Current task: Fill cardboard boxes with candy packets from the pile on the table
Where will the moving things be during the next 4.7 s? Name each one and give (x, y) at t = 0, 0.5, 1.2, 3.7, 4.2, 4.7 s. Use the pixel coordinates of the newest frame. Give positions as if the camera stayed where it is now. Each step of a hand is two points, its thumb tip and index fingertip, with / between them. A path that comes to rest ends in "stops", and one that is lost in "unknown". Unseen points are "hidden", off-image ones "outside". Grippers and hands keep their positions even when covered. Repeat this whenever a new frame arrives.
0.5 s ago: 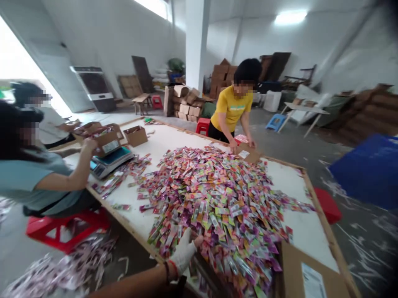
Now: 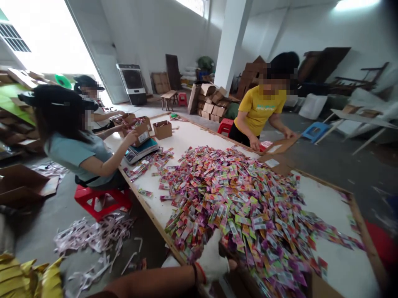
small cardboard box with white label: (231, 280) (241, 280) (244, 293) (161, 187) (162, 190) (169, 188)
left hand: (237, 271)/(223, 231) (229, 284)/(224, 283) (228, 289)/(230, 272) (157, 182)/(159, 180) (158, 187)/(161, 192) (163, 186)/(171, 174)

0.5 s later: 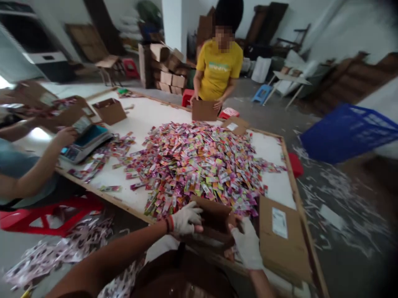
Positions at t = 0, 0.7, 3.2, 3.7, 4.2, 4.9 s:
small cardboard box with white label: (213, 223) (216, 231) (127, 177) (129, 180) (134, 175) (136, 174)
left hand: (204, 231)/(201, 231) (205, 234)/(205, 221) (120, 173)/(122, 171) (123, 177)/(128, 182) (126, 176)/(132, 160) (142, 161)/(149, 156)
right hand: (234, 226)/(238, 217) (222, 234)/(225, 230) unknown

